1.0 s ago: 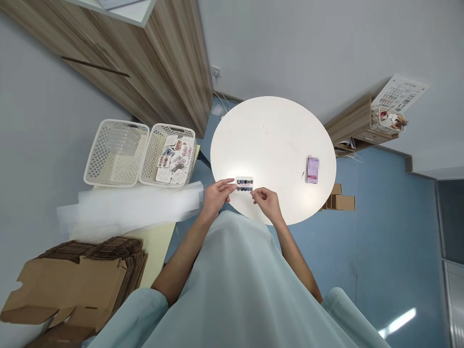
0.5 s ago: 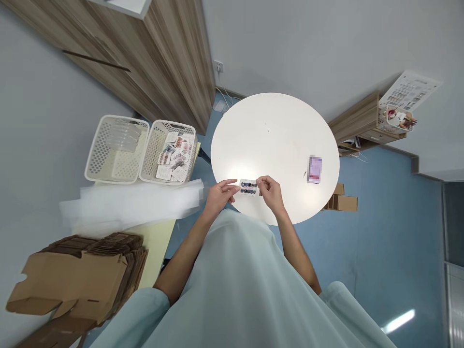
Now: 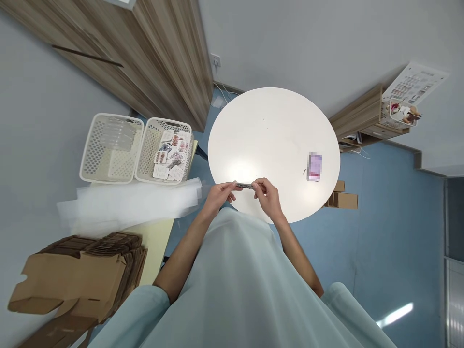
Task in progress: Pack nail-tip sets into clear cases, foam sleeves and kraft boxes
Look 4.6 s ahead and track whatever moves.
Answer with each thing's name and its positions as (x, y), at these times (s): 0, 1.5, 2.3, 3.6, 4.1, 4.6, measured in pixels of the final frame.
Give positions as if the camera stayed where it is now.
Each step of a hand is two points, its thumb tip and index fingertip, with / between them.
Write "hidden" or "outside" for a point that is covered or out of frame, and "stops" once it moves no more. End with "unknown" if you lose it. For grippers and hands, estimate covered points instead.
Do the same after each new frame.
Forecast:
card of dark nail tips: (244, 186) (240, 184) (229, 184) hidden hidden hidden
clear plastic case: hidden hidden hidden hidden (90, 145) (156, 165)
left hand: (239, 181)/(241, 186) (233, 186)/(236, 187) (212, 190)/(211, 194) (107, 153)/(108, 143) (103, 153)/(108, 150) (155, 164)/(158, 160)
right hand: (254, 184)/(253, 188) (249, 182)/(247, 187) (237, 179)/(235, 182) (196, 176)/(200, 176) (202, 180)/(206, 179) (205, 182)/(208, 180)

